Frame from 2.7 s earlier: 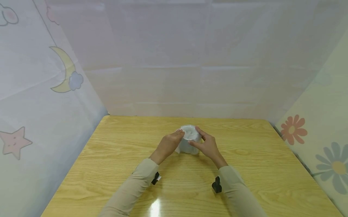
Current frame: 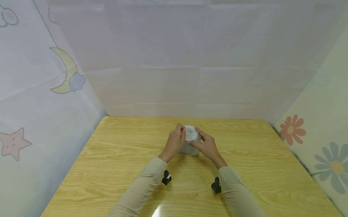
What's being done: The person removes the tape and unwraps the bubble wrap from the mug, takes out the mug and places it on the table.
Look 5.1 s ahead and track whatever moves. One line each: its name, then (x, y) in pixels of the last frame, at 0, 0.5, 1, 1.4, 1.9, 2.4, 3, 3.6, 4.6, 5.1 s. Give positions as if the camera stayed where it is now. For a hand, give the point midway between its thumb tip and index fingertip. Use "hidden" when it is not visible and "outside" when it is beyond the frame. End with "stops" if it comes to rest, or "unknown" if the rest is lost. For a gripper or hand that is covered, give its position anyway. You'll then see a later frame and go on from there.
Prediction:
left hand: (189, 130) (185, 128) (182, 126) (184, 123) (181, 126) (182, 129) (184, 132) stops

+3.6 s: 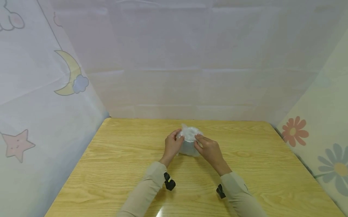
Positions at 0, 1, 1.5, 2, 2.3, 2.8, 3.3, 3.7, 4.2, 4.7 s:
clear bubble wrap sheet: (189, 142) (189, 142) (189, 142) (189, 142) (190, 142) (191, 141) (195, 141) (197, 141) stops
right hand: (199, 140) (200, 138) (198, 142) (200, 140) (203, 141) (207, 137) (212, 138) (216, 138) (219, 137) (223, 139)

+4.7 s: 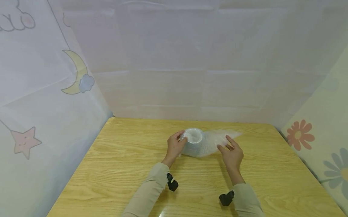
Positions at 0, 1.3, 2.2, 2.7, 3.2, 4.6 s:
right hand: (226, 141) (227, 148) (234, 145) (237, 142) (233, 137) (204, 140)

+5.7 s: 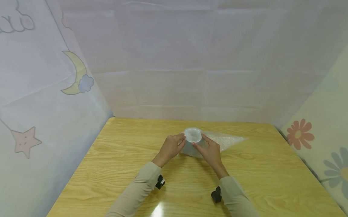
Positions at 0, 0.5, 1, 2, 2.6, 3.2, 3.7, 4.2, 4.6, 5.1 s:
left hand: (189, 140) (189, 139) (187, 137) (193, 137) (193, 138) (192, 136) (191, 133) (191, 133) (194, 136) (194, 136)

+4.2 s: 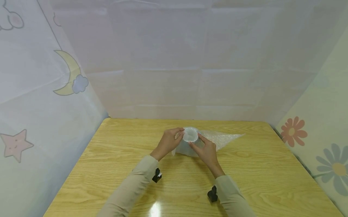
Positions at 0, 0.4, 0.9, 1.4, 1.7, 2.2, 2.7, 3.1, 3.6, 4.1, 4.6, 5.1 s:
left hand: (188, 132) (191, 136) (191, 135) (191, 135) (190, 134) (188, 131) (185, 128) (183, 127) (185, 129) (190, 131) (191, 134) (192, 135)

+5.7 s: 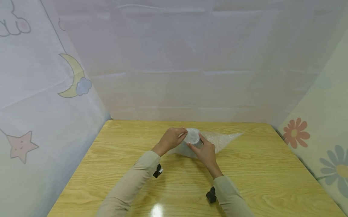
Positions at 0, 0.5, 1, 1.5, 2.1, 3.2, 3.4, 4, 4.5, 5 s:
left hand: (191, 134) (190, 131) (188, 129) (186, 132) (188, 130) (183, 126) (181, 125) (180, 123) stops

